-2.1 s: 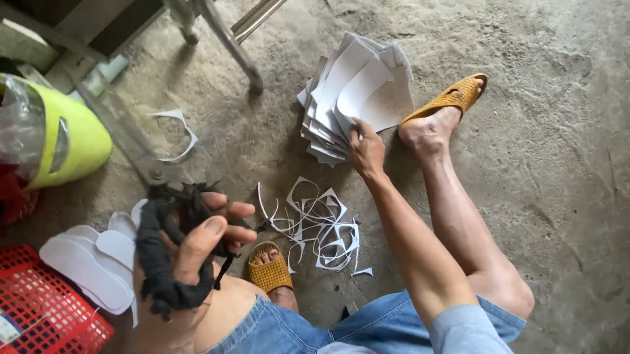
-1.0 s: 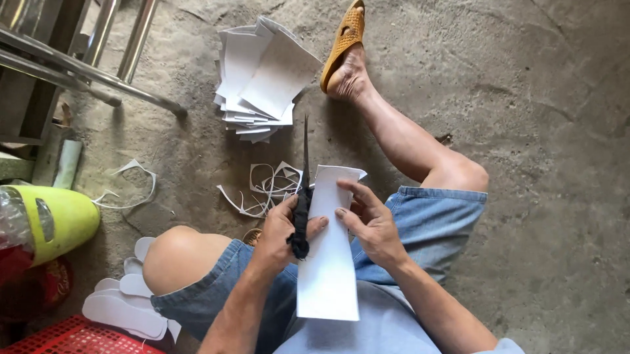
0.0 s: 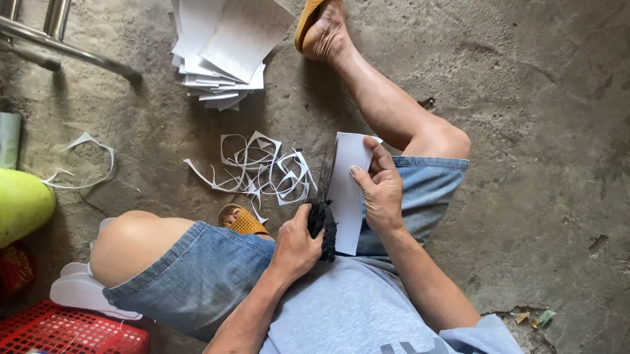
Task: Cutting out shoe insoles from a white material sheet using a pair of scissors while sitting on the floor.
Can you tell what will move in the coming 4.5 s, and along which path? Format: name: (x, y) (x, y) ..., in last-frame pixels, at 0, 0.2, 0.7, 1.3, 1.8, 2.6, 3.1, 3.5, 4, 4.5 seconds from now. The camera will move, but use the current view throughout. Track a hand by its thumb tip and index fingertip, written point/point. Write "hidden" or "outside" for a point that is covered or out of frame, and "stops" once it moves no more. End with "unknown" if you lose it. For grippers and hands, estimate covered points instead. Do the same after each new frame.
large scissors with black cloth-wrapped handles: (322, 200) (322, 202) (316, 200) (307, 195) (307, 196) (313, 198) (322, 207) (324, 205) stops
white insole material sheet: (349, 195) (349, 197) (342, 203) (335, 203) (335, 206) (361, 200) (372, 204) (369, 213) (374, 212) (390, 211)
left hand: (324, 228)/(315, 209) (325, 233)/(314, 210) (322, 231)/(311, 210) (317, 224)/(305, 199) (312, 228)/(302, 196) (311, 232)/(306, 204) (316, 240)/(312, 211) (321, 241)/(314, 206) (319, 242)/(314, 212) (321, 246)/(316, 210)
right hand: (353, 168)/(367, 137) (350, 171)/(365, 139) (341, 179)/(353, 145) (334, 183)/(342, 149) (335, 183)/(343, 149) (355, 178)/(352, 145) (362, 181)/(360, 154) (356, 188)/(356, 164) (358, 189)/(356, 168) (368, 192)/(367, 175)

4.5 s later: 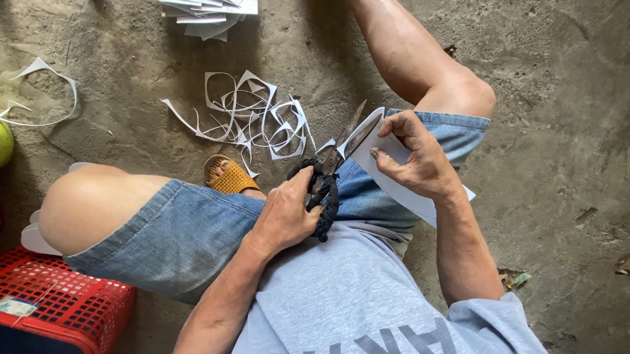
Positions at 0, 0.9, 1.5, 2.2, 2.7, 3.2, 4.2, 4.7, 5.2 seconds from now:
large scissors with black cloth-wrapped handles: (331, 163) (328, 169) (317, 163) (313, 154) (320, 157) (320, 158) (326, 162) stops
white insole material sheet: (402, 175) (400, 162) (403, 122) (412, 132) (427, 132) (428, 133) (438, 83) (413, 61) (414, 65)
left hand: (320, 207)/(316, 169) (315, 206)/(314, 178) (318, 192)/(316, 173) (310, 190)/(301, 161) (316, 193)/(309, 167) (316, 196)/(308, 166) (315, 200)/(311, 171) stops
right hand: (378, 152)/(380, 133) (371, 144)/(380, 118) (356, 126)/(351, 131) (348, 129)/(345, 134) (357, 125)/(354, 126) (348, 132)/(348, 131) (359, 131)/(362, 126) (382, 124)/(411, 101) (395, 115)/(431, 107)

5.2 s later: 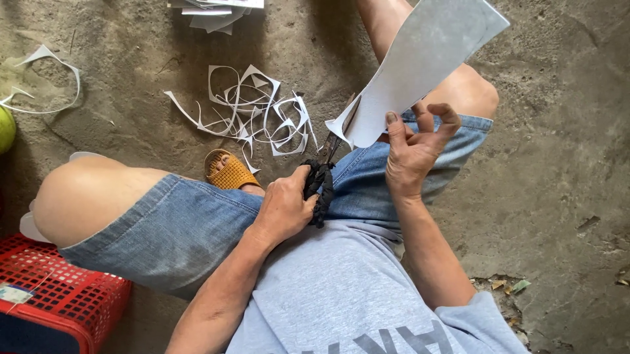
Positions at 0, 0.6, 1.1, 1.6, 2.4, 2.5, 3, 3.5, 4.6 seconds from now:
white insole material sheet: (418, 65) (412, 70) (410, 75) (400, 82) (397, 85) (397, 85) (389, 83) (405, 85) (390, 105)
right hand: (397, 115)/(434, 107) (361, 132)/(408, 88) (363, 135)/(410, 87) (355, 145)/(398, 96) (347, 147)/(393, 97) (349, 148)/(393, 101) (380, 126)/(419, 93) (419, 99)/(381, 109) (399, 124)/(372, 137)

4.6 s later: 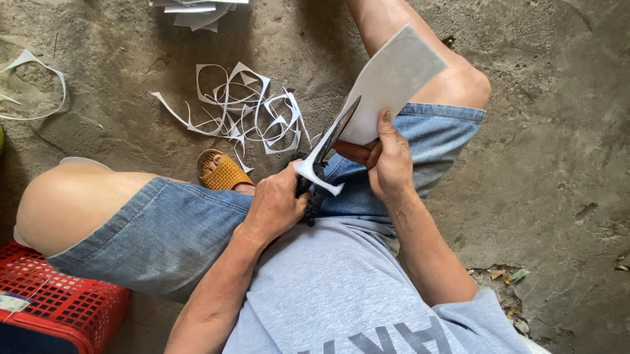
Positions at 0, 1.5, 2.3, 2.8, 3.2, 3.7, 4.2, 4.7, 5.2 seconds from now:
large scissors with black cloth-wrapped handles: (319, 160) (318, 154) (315, 155) (318, 156) (316, 155) (312, 154) (312, 155) (311, 153) (308, 152)
white insole material sheet: (379, 96) (361, 112) (359, 119) (359, 122) (357, 122) (352, 124) (352, 124) (348, 126) (343, 130)
right hand: (389, 116)/(362, 130) (366, 122)/(339, 128) (382, 112)/(357, 125) (382, 114)/(355, 123) (375, 117)/(350, 124) (367, 120)/(346, 128) (367, 116)/(348, 128) (362, 121)/(347, 133) (354, 125)/(340, 136)

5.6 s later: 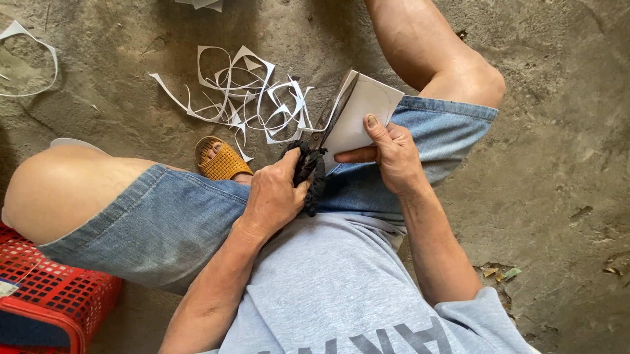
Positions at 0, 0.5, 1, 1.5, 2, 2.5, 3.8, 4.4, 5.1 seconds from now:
large scissors with black cloth-wrapped handles: (315, 144) (314, 141) (306, 132) (303, 129) (303, 132) (307, 137) (318, 146) stops
white insole material sheet: (353, 123) (349, 126) (341, 121) (340, 119) (342, 127) (359, 124) (388, 124) (383, 132) (400, 114)
left hand: (307, 183)/(301, 154) (305, 181)/(300, 150) (299, 175)/(289, 137) (301, 172)/(291, 141) (294, 175)/(285, 135) (299, 175)/(291, 139) (310, 182)/(302, 166) (309, 183)/(301, 167) (320, 184)/(317, 162)
right hand: (366, 117)/(349, 127) (358, 121)/(343, 131) (351, 113)/(339, 123) (351, 109)/(340, 119) (352, 119)/(343, 128) (367, 111)/(368, 121) (385, 113)/(433, 117) (378, 125)/(423, 126) (377, 119)/(350, 128)

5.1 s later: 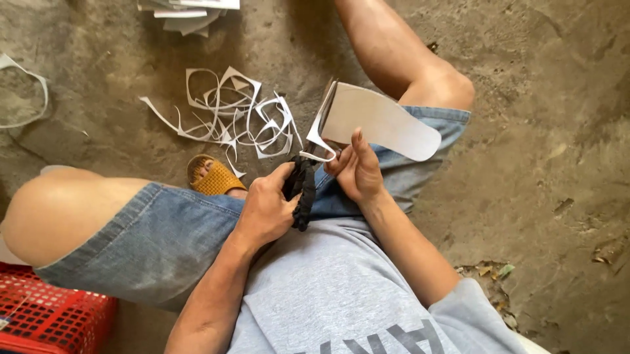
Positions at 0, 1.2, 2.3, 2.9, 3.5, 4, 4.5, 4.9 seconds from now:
white insole material sheet: (379, 120) (401, 126) (409, 121) (419, 116) (431, 108) (417, 104) (421, 103) (411, 109)
left hand: (309, 190)/(305, 170) (301, 187)/(293, 159) (304, 193)/(295, 162) (305, 195)/(296, 161) (304, 205)/(300, 166) stops
right hand: (358, 126)/(334, 136) (345, 115)/(340, 117) (339, 128)/(340, 125) (347, 133)/(354, 118) (358, 142)/(364, 127) (352, 145)/(355, 132) (352, 147)/(356, 139) (351, 158)/(351, 154)

